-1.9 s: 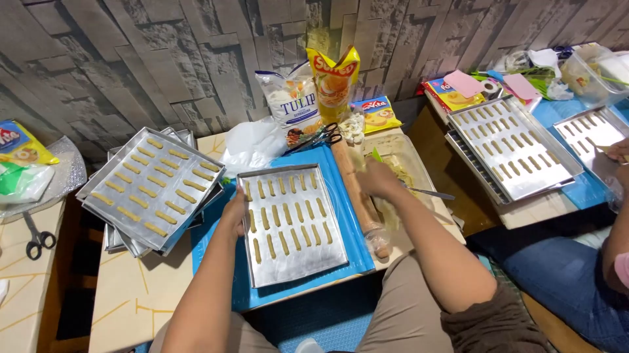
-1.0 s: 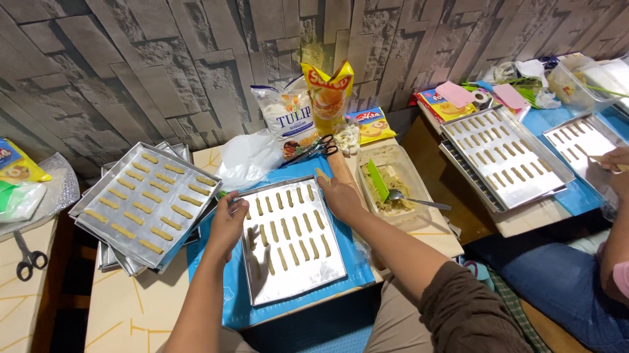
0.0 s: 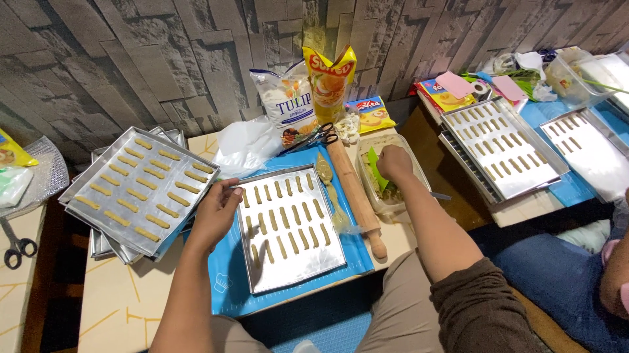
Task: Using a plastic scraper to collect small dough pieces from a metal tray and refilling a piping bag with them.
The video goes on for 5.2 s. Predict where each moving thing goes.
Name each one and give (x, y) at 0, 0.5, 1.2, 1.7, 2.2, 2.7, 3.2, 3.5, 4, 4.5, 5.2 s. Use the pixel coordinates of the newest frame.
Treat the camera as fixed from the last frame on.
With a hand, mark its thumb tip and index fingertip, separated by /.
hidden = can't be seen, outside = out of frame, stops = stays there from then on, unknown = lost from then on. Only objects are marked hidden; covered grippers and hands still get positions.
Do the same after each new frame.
green plastic scraper: (377, 170) (382, 162) (289, 253) (293, 237) (302, 234) (313, 223) (315, 230) (309, 227) (308, 233) (309, 232) (316, 223)
left hand: (238, 189)/(237, 180) (240, 194)/(237, 186) (229, 214)/(223, 206) (235, 215)/(227, 206) (238, 213)/(228, 203) stops
right hand: (381, 162)/(382, 162) (393, 152)/(393, 157) (310, 247)/(302, 246) (314, 232)/(304, 228) (319, 229)/(314, 226) (322, 223)/(328, 217) (323, 230)/(330, 221) (318, 228)/(326, 218) (318, 233)/(322, 225) (319, 231)/(322, 222) (324, 222)/(329, 215)

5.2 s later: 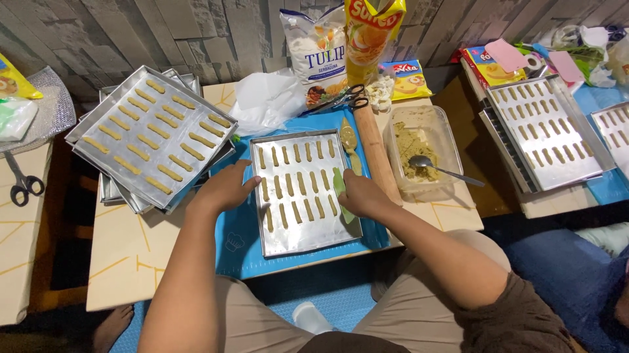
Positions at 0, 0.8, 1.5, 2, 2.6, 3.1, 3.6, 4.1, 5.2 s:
metal baking tray with dough strips: (305, 194) (304, 193) (309, 189) (293, 159) (313, 163) (319, 168) (323, 175) (323, 178) (317, 170)
green plastic scraper: (343, 195) (348, 172) (355, 136) (374, 120) (362, 125) (360, 126) (367, 118) (378, 112) (359, 130)
left hand: (256, 176)/(246, 164) (252, 172)/(242, 163) (260, 143)/(259, 150) (209, 125)/(219, 129) (233, 136)/(246, 131) (242, 125)/(242, 130) (255, 123)/(249, 127) (262, 126)/(257, 128) (240, 123)/(242, 129)
right hand: (343, 193)/(348, 186) (350, 170)/(358, 167) (366, 131)/(368, 131) (386, 116)/(389, 115) (367, 127)/(375, 126) (367, 126)/(374, 126) (374, 117)/(380, 117) (385, 115)/(392, 115) (364, 130)/(372, 131)

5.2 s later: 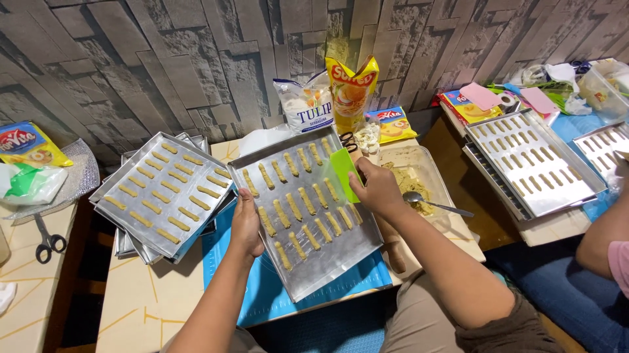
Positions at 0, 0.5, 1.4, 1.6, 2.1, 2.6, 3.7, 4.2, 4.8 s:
metal baking tray with dough strips: (305, 211) (295, 203) (298, 207) (299, 208) (298, 209) (299, 212) (304, 212) (317, 218) (310, 210)
green plastic scraper: (346, 175) (322, 198) (320, 202) (314, 204) (303, 217) (302, 216) (289, 229) (333, 170) (318, 187)
left hand: (241, 178)/(244, 181) (223, 188)/(238, 181) (226, 189)/(236, 183) (233, 181)/(239, 181) (235, 176)/(239, 180) (239, 174)/(241, 181) (251, 174)/(252, 180) (263, 175)/(262, 179) (251, 174)/(252, 174)
right hand: (350, 174)/(357, 174) (345, 184)/(337, 191) (334, 190)/(335, 195) (327, 192)/(327, 196) (322, 201)/(318, 208) (318, 204)/(316, 208) (304, 218)/(301, 219) (351, 170)/(345, 167) (337, 181)/(331, 185)

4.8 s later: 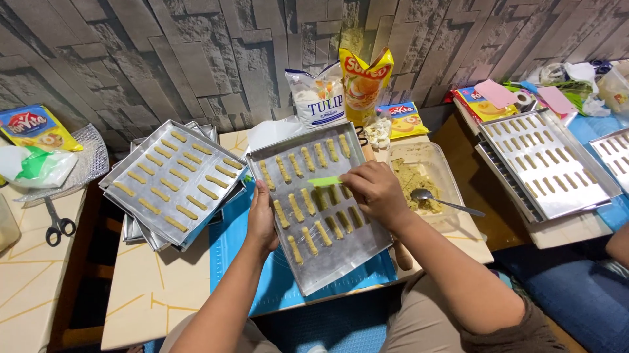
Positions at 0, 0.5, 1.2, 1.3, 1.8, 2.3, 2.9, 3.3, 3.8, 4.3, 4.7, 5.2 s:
metal baking tray with dough strips: (319, 205) (322, 207) (324, 211) (323, 211) (325, 213) (302, 196) (307, 195) (302, 192) (295, 188) stops
green plastic scraper: (327, 181) (326, 182) (309, 201) (307, 200) (298, 204) (307, 212) (297, 223) (297, 219) (302, 245) (306, 240) (319, 234) (313, 225)
left hand: (261, 166)/(261, 167) (261, 170)/(262, 173) (268, 169)/(269, 175) (268, 170)/(270, 175) (269, 182)/(277, 180) (239, 174)/(251, 172) (236, 174)/(253, 173) (229, 177)/(251, 171) (220, 177)/(248, 172) stops
right hand: (347, 176)/(340, 180) (342, 176)/(340, 181) (324, 192)/(322, 199) (324, 190)/(322, 197) (318, 196)/(313, 201) (325, 204)/(320, 207) (308, 218)/(307, 220) (314, 215)/(309, 215) (306, 228)/(309, 232) (314, 222)/(317, 227) (326, 213)/(329, 220) (326, 213)/(329, 219)

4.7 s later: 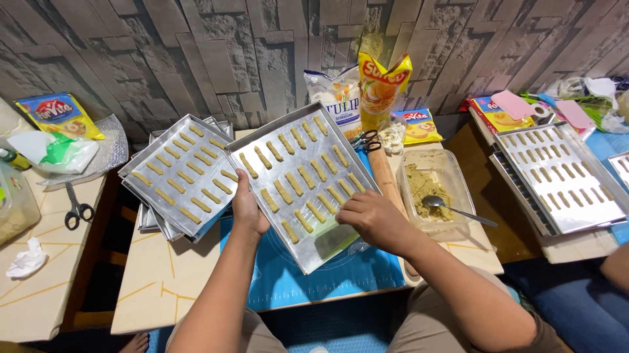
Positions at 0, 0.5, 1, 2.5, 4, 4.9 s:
green plastic scraper: (329, 233) (324, 224) (341, 193) (337, 188) (349, 181) (354, 177)
left hand: (232, 170)/(257, 166) (231, 170)/(260, 166) (238, 169)/(267, 166) (232, 174)/(254, 162) (244, 180)/(260, 168) (245, 180)/(263, 168)
right hand: (338, 213)/(340, 220) (337, 213)/(340, 219) (357, 187)/(350, 190) (345, 191)/(347, 186) (355, 184)/(358, 182) (360, 177)/(365, 177)

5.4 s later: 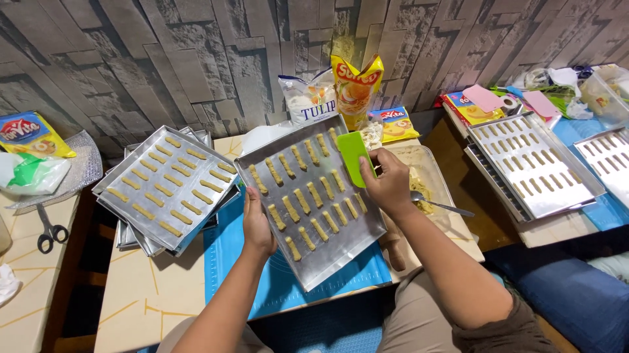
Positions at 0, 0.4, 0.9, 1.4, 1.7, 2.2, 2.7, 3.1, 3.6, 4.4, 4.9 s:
metal baking tray with dough strips: (311, 200) (321, 208) (322, 211) (328, 214) (327, 215) (328, 215) (326, 215) (327, 215) (327, 216) (323, 212) (319, 211)
green plastic scraper: (354, 159) (353, 161) (352, 160) (341, 167) (343, 165) (340, 170) (339, 169) (338, 171) (330, 179) (331, 179) (329, 185)
left hand: (247, 190)/(267, 174) (261, 183)/(264, 179) (262, 194)/(282, 181) (280, 178)/(276, 178) (281, 177)/(276, 177) (270, 196)/(293, 191) (269, 196)/(291, 187) (272, 176)/(271, 177) (273, 196)/(293, 186) (269, 175)/(269, 178) (264, 175)/(265, 177)
right hand: (362, 156)/(365, 159) (357, 160)/(362, 161) (358, 158)/(363, 161) (346, 167)/(351, 168) (349, 164)/(353, 165) (346, 168)/(350, 171) (347, 167)/(350, 170) (346, 170)/(348, 173) (336, 177)/(341, 179) (341, 175)/(345, 178) (337, 181)/(340, 182)

